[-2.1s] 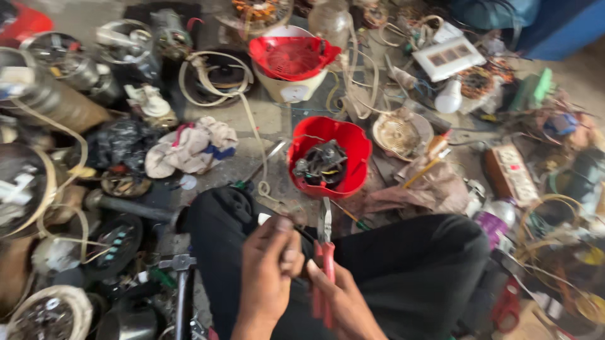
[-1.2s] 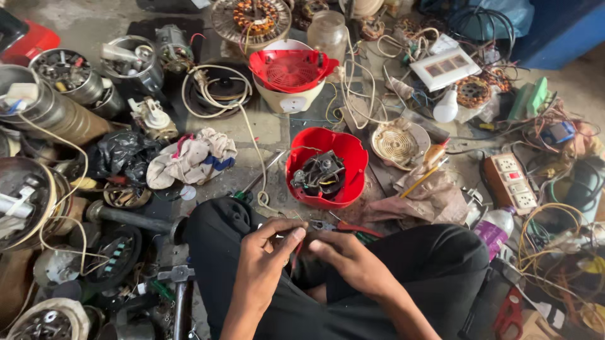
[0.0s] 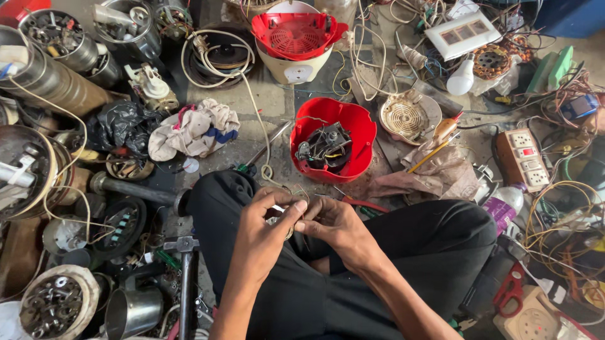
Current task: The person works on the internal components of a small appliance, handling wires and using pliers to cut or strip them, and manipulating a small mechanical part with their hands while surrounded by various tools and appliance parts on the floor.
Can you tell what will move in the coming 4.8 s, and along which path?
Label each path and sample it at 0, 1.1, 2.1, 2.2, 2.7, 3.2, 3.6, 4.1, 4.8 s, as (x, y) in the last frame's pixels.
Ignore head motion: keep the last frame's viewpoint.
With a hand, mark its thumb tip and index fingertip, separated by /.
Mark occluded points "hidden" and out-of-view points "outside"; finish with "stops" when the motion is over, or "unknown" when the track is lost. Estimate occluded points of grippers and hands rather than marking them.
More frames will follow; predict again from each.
short thin red wire: (301, 218) (319, 225) hidden hidden hidden hidden hidden hidden hidden
left hand: (302, 206)/(301, 207) (309, 235)/(308, 215) (264, 212)/(260, 208) (255, 211)/(250, 205) (285, 241)/(278, 219) stops
right hand: (300, 225)/(306, 225) (343, 220)/(332, 221) (305, 244)/(303, 233) (302, 243)/(302, 235) (295, 240)/(300, 243) stops

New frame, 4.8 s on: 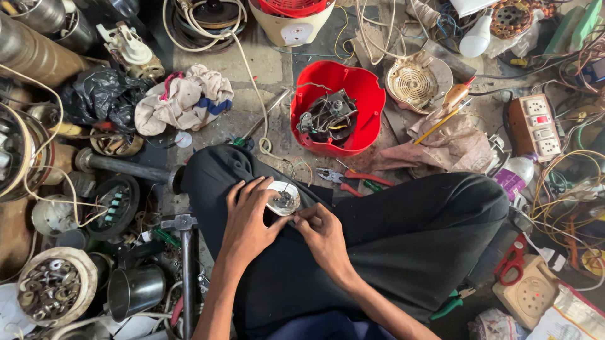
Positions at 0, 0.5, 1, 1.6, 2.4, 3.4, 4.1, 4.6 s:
left hand: (287, 219)/(275, 193) (287, 218)/(275, 193) (285, 218)/(277, 195) (286, 218)/(276, 194) (287, 218)/(276, 195) (289, 212)/(282, 190) (284, 210)/(285, 201) (285, 210)/(281, 205)
right hand: (297, 219)/(301, 220) (297, 218)/(301, 220) (294, 218)/(298, 219) (295, 214)/(299, 219) (297, 213)/(302, 220) (293, 215)/(297, 219) (293, 215)/(294, 213) (293, 215)/(291, 213)

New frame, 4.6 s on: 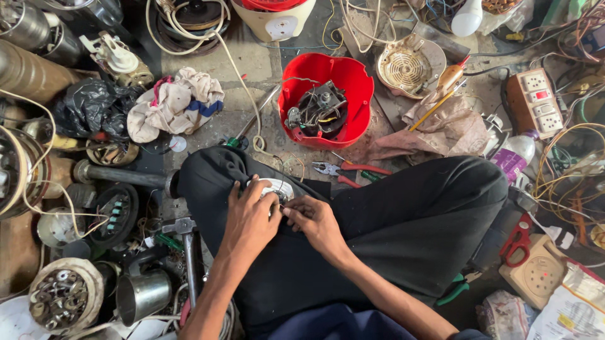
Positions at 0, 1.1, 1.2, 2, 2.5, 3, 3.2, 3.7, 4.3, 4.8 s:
short thin red wire: hidden hidden hidden hidden hidden (293, 213) (292, 216) (304, 222) (298, 238) hidden
left hand: (279, 207)/(275, 202) (274, 206)/(269, 205) (275, 206)/(268, 204) (272, 207)/(265, 203) (271, 207)/(263, 204) (287, 227)/(284, 210) (298, 245)/(293, 212) (293, 231)/(298, 218) (297, 232)/(288, 232) (280, 222)/(273, 196)
right hand: (287, 211)/(285, 209) (280, 215)/(284, 210) (279, 215)/(285, 209) (281, 211)/(288, 208) (293, 210)/(293, 205) (296, 220)/(286, 219) (302, 221)/(293, 220) (301, 229)/(298, 233) (299, 246)/(308, 241) (306, 212)/(307, 209)

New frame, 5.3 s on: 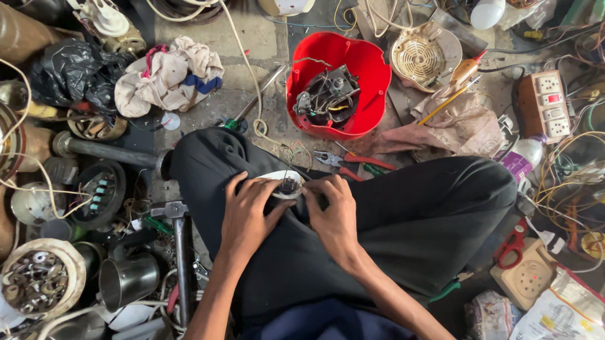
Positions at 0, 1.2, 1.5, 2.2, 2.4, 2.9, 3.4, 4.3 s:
left hand: (291, 203)/(280, 179) (292, 202)/(280, 180) (292, 204)/(281, 182) (287, 201)/(286, 188) (291, 200)/(286, 193) (288, 207)/(283, 199) stops
right hand: (307, 192)/(307, 185) (304, 191)/(307, 186) (301, 193)/(303, 187) (298, 198)/(299, 194) (298, 198)/(299, 194) (297, 204)/(293, 199) (295, 204)/(291, 202) (287, 205)/(292, 200)

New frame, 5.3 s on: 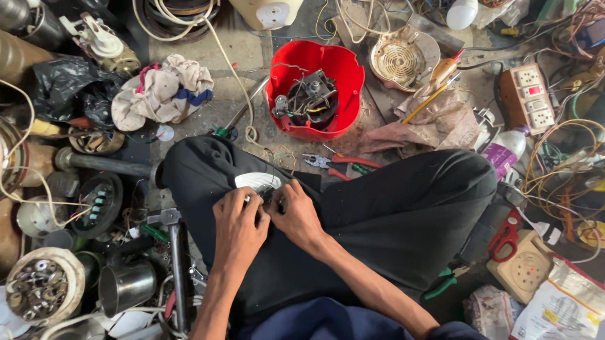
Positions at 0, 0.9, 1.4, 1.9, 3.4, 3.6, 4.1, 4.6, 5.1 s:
white plastic plate with rotary switch: (259, 185) (258, 183) (256, 183) (249, 160) (272, 158) (273, 158) stops
left hand: (264, 211)/(260, 200) (265, 210)/(263, 200) (265, 206)/(261, 204) (253, 180)/(247, 181) (271, 179)/(266, 176) (272, 179)/(267, 175) (274, 176)/(268, 175) stops
right hand: (270, 206)/(277, 198) (275, 202)/(275, 197) (272, 192)/(275, 186) (268, 172)/(267, 163) (285, 169)/(283, 159) stops

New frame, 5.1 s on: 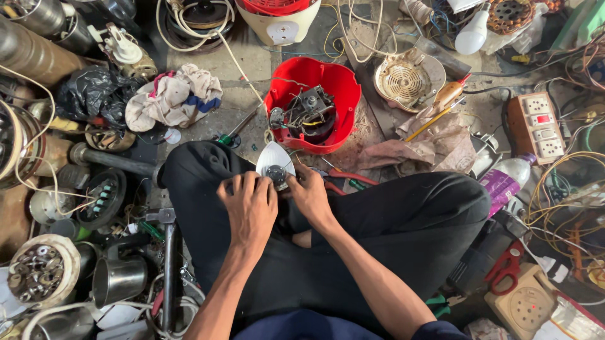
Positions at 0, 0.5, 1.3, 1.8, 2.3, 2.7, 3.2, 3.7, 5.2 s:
right hand: (286, 174)/(283, 171) (287, 177)/(285, 171) (287, 176)/(284, 175) (288, 176)/(284, 174) (287, 178)/(284, 181) stops

